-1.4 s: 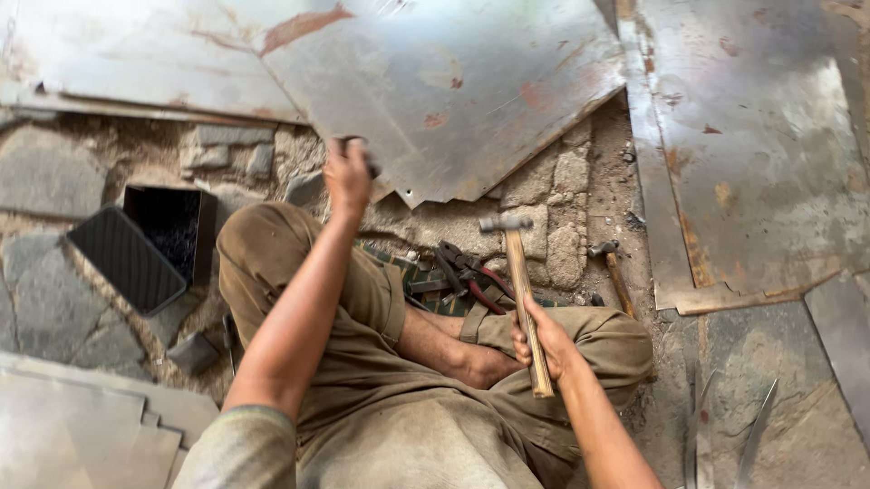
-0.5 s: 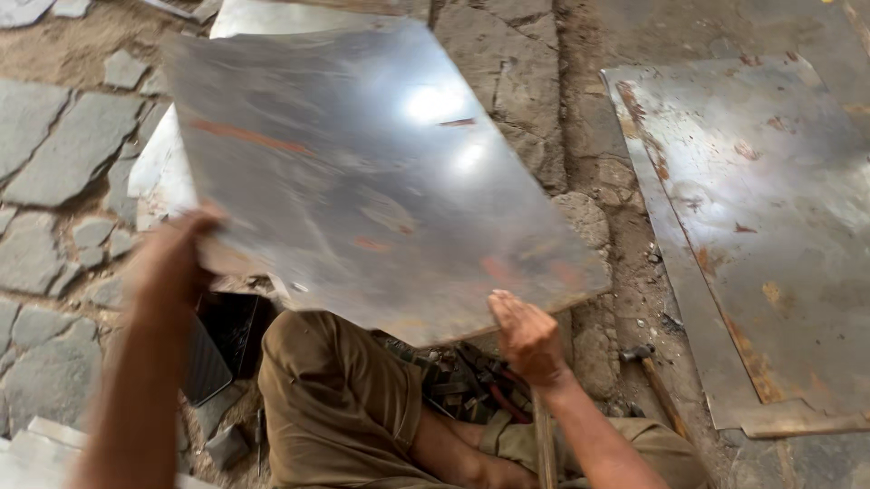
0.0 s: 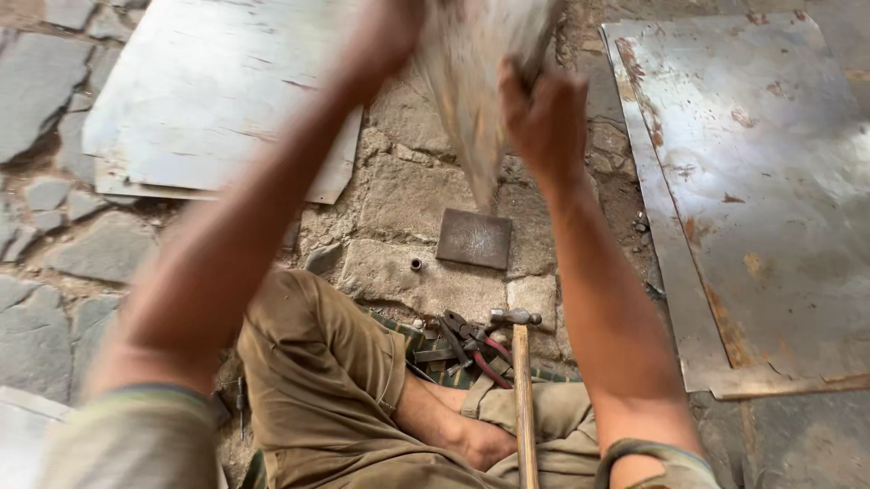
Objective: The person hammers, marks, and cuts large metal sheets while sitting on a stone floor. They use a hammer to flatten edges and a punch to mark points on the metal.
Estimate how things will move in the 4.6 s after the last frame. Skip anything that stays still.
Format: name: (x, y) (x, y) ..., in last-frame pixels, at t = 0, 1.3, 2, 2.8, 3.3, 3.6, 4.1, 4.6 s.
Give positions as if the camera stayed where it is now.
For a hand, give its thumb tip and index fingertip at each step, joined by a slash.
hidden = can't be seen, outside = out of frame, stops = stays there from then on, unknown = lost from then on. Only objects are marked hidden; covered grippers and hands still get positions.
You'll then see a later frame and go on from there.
large metal sheet with notched corner: (483, 54) (428, 203) (398, 170) (403, 167) (407, 167) (400, 171) (407, 165) (406, 174)
long thin metal rod punch: hidden hidden (602, 293) (549, 213) (545, 217) (543, 211) (529, 230) (585, 302)
short shiny steel punch: hidden (397, 255) (412, 325) stops
left hand: (446, 108)/(401, 37) (387, 258)/(393, 258) (450, 244)/(471, 226) (444, 237)/(476, 233) (458, 242)/(464, 215) (455, 232)/(469, 214) (461, 241)/(467, 216) (426, 228)/(455, 218)
right hand: (515, 66)/(515, 95) (424, 364)/(429, 372) (599, 313)/(599, 295) (560, 205)/(561, 201) (556, 206)/(557, 202) (549, 201)/(553, 198) (522, 213)/(520, 208) (576, 295)/(587, 286)

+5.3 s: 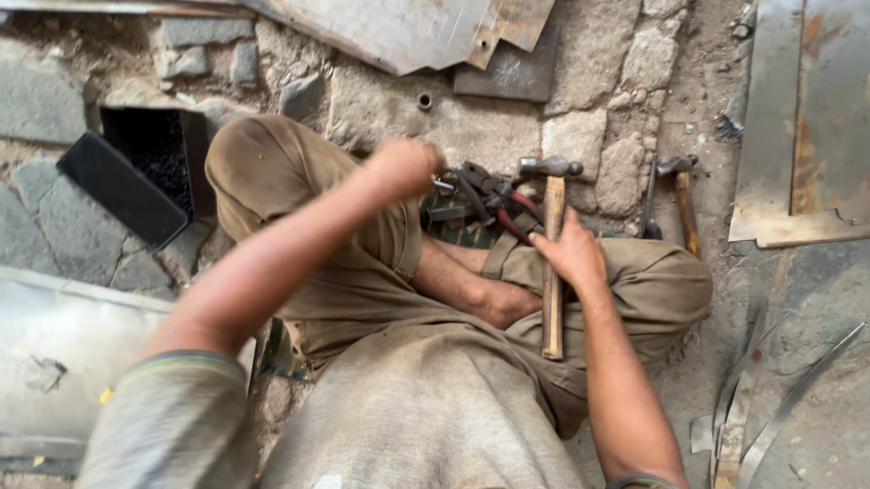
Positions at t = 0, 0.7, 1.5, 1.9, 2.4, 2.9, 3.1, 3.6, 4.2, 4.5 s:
large metal sheet with notched corner: (408, 20) (408, 20) (408, 20) (408, 20) (408, 20) (408, 20) (408, 20) (408, 20) (381, 51) (405, 14)
ball-peen hammer with light wooden handle: (553, 249) (561, 261) hidden outside outside outside outside (661, 335) (592, 266) (612, 293)
thick dark steel punch: hidden hidden hidden hidden hidden hidden (694, 249) (467, 56) (454, 42) (479, 36)
left hand: (429, 181)/(431, 170) (267, 322)/(246, 305) (321, 265)/(320, 238) (262, 188)/(259, 158) (568, 148)/(573, 130) (693, 269)/(679, 266) (703, 282)/(706, 262) (487, 56)/(474, 10) (487, 38)/(482, 35) (503, 38)/(491, 25)
right hand: (535, 239)/(566, 215) (556, 219)/(574, 209) outside outside outside outside outside/(764, 459) (619, 380)/(630, 335) (576, 294)/(567, 286) (579, 331)/(586, 325)

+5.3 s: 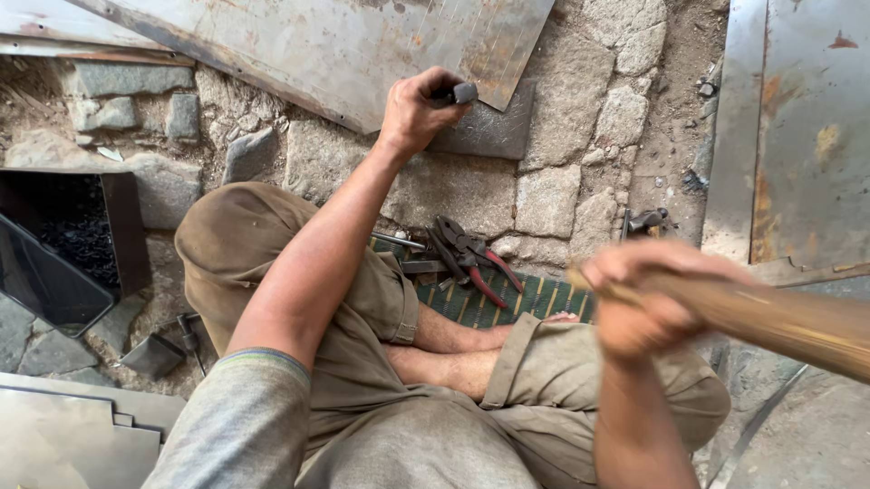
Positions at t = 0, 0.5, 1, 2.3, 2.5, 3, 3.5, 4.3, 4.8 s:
large metal sheet with notched corner: (367, 41) (348, 17) (353, 26) (359, 43) (360, 57) (378, 17) (378, 17) (378, 17) outside
ball-peen hammer with light wooden handle: (768, 319) (589, 172) (486, 152) (473, 162) (469, 174) (578, 315) stops
thick dark steel punch: (453, 95) (415, 95) hidden (420, 104) (420, 101) hidden hidden hidden hidden
left hand: (464, 104)/(459, 88) (437, 101)/(409, 86) (430, 111)/(407, 100) (419, 107)/(408, 105) (420, 112)/(409, 109) (414, 137)/(413, 133) (414, 171)/(420, 165) (445, 173)/(408, 152) (402, 106)/(393, 106)
right hand: (645, 291)/(644, 264) (563, 234)/(568, 214) (523, 188)/(519, 204) (501, 193)/(513, 204) (495, 201)/(507, 201) (542, 287)/(559, 291) (615, 263)/(618, 246) (541, 179)/(545, 170) (498, 131)/(503, 115)

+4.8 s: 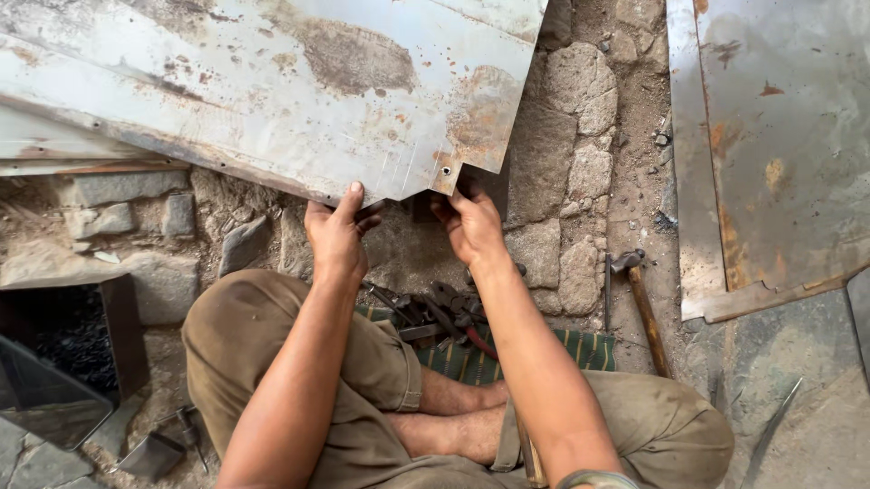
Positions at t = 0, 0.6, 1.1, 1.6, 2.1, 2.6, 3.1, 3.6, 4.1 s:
large metal sheet with notched corner: (306, 75) (304, 74) (300, 85) (293, 81) (319, 102) (327, 116) (330, 116) (321, 111) (310, 100)
ball-peen hammer with light wooden handle: (527, 441) (527, 441) (527, 441) (527, 441) (490, 369) (497, 255) (476, 216) (513, 261) (518, 286)
small metal rivet: hidden hidden (441, 160) (427, 182) (410, 209) (390, 241) (390, 241) (390, 241) (412, 231)
left hand: (353, 188)/(345, 185) (351, 181)/(341, 180) (347, 178)/(339, 174) (344, 180)/(339, 179) (365, 176)/(335, 189) (361, 179)/(336, 195) (361, 175)/(336, 191) stops
right hand: (451, 195)/(454, 179) (445, 179)/(448, 162) (453, 181)/(434, 172) (446, 173)/(438, 165) (482, 334)/(506, 315) (503, 251)/(509, 234) (484, 241)/(492, 257) (515, 284)/(506, 311) (422, 222)/(445, 221)

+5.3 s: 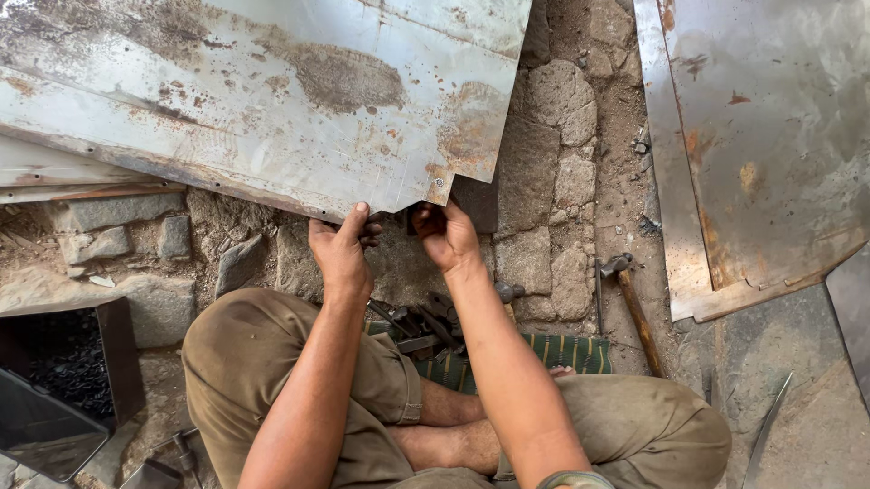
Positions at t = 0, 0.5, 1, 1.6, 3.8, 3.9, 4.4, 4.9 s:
large metal sheet with notched corner: (292, 82) (296, 97) (276, 119) (295, 128) (144, 214) (207, 204) (480, 68) (498, 36)
ball-peen hammer with light wooden handle: (511, 319) (511, 319) (511, 319) (487, 253) hidden (526, 327) stops
left hand: (360, 204)/(342, 203) (360, 207)/(341, 201) (357, 208)/(340, 209) (361, 207)/(345, 208) outside/(17, 460) (7, 464)/(23, 442) (72, 83)/(98, 89) (342, 207)/(328, 202)
right hand: (439, 192)/(431, 189) (439, 193)/(434, 188) (469, 246)/(464, 240) (478, 274)/(500, 236) (482, 145)/(469, 140) (504, 121)/(485, 115) (567, 175)/(563, 170) (398, 166)/(371, 162)

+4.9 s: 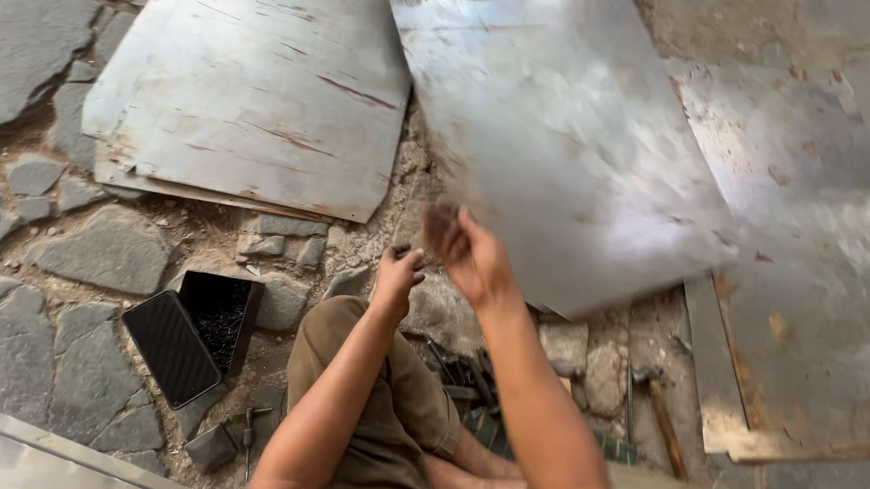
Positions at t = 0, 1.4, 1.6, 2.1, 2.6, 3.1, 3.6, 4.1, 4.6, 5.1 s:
large metal sheet with notched corner: (571, 143) (570, 167) (573, 169) (571, 170) (576, 178) (553, 181) (546, 185) (555, 189) (574, 192) (579, 204)
ball-peen hammer with light wooden handle: (564, 387) (513, 258) (505, 254) (521, 278) (544, 275) (538, 279) (557, 288) (543, 281) (545, 271) (533, 271)
left hand: (419, 248)/(407, 244) (478, 210)/(466, 194) (478, 206)/(470, 194) (475, 202)/(466, 193) (470, 199)/(459, 190) (439, 186)/(431, 177) (426, 182)/(419, 173) (430, 186)/(423, 176) (472, 212)/(457, 202) (472, 218)/(459, 207)
right hand: (476, 218)/(457, 212) (519, 278)/(534, 250) (509, 281)/(522, 251) (523, 298)/(538, 268) (544, 292)/(561, 266) (535, 294)/(552, 267) (553, 303)/(568, 279) (538, 303)/(555, 273) (541, 296)/(557, 269) (528, 288)/(544, 261)

